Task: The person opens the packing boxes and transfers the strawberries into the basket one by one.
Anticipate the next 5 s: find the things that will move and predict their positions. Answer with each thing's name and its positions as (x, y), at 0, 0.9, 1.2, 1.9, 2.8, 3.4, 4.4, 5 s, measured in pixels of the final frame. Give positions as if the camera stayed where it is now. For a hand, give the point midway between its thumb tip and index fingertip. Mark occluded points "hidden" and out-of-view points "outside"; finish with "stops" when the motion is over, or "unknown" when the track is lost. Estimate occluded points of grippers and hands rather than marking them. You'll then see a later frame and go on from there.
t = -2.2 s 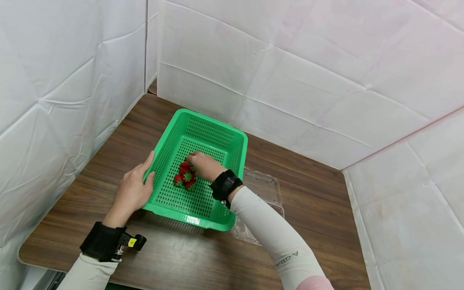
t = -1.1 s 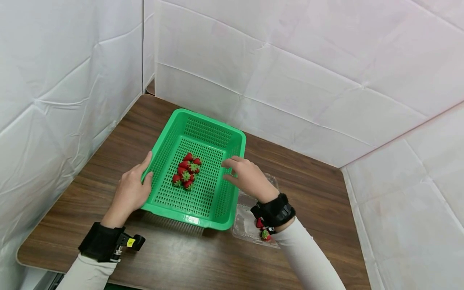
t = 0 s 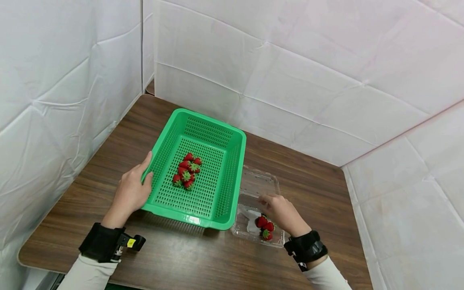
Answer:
red strawberry with green leaves: (261, 222) (261, 222) (261, 220) (257, 218) (254, 206) (248, 191) (217, 168) (197, 161)
right hand: (260, 204) (262, 217) (260, 218) (257, 215) (252, 204) (247, 190) (215, 171) (198, 162)

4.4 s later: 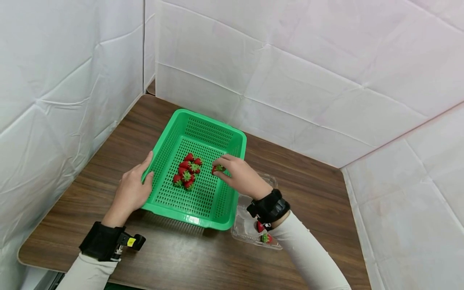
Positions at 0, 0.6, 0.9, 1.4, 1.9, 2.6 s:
red strawberry with green leaves: (218, 168) (198, 161) (194, 162) hidden hidden (192, 155)
right hand: (215, 171) (199, 162) (196, 163) (191, 165) (188, 167) (193, 157)

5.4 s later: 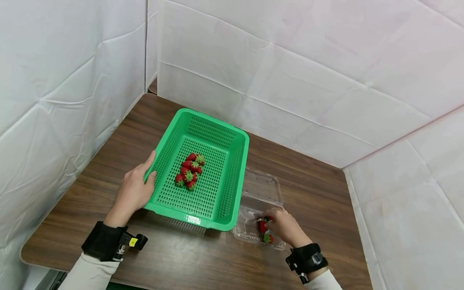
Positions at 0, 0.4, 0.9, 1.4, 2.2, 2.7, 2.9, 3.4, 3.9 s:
red strawberry with green leaves: (262, 227) (262, 226) (262, 219) (257, 211) (236, 184) (219, 171) (211, 167) (198, 169) hidden
right hand: (264, 220) (261, 222) (258, 218) (252, 211) (234, 185) (217, 171) (209, 167) (200, 172) (198, 175)

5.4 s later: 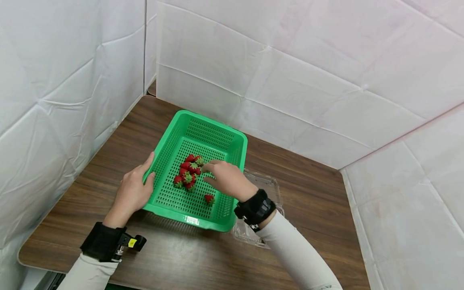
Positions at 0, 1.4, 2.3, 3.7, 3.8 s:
right hand: (205, 176) (251, 196) (256, 197) (258, 215) (259, 213)

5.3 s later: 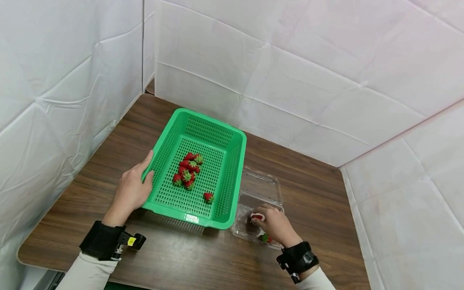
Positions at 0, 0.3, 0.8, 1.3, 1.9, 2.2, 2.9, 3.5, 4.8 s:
red strawberry with green leaves: (257, 217) (258, 218) (259, 213) (256, 199) (245, 184) (236, 181) (215, 174) (204, 170) (190, 169)
right hand: (253, 215) (254, 217) (255, 213) (251, 199) (241, 184) (232, 183) (213, 177) (203, 171) (192, 167)

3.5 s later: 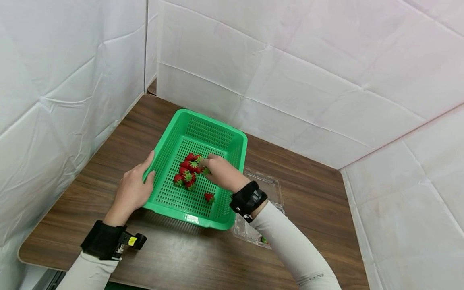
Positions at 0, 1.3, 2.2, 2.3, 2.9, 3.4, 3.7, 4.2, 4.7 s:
red strawberry with green leaves: (205, 171) (191, 169) stops
right hand: (204, 171) (193, 168) (197, 168) (198, 168) (209, 172) (222, 181) (234, 185) (251, 198) (260, 218)

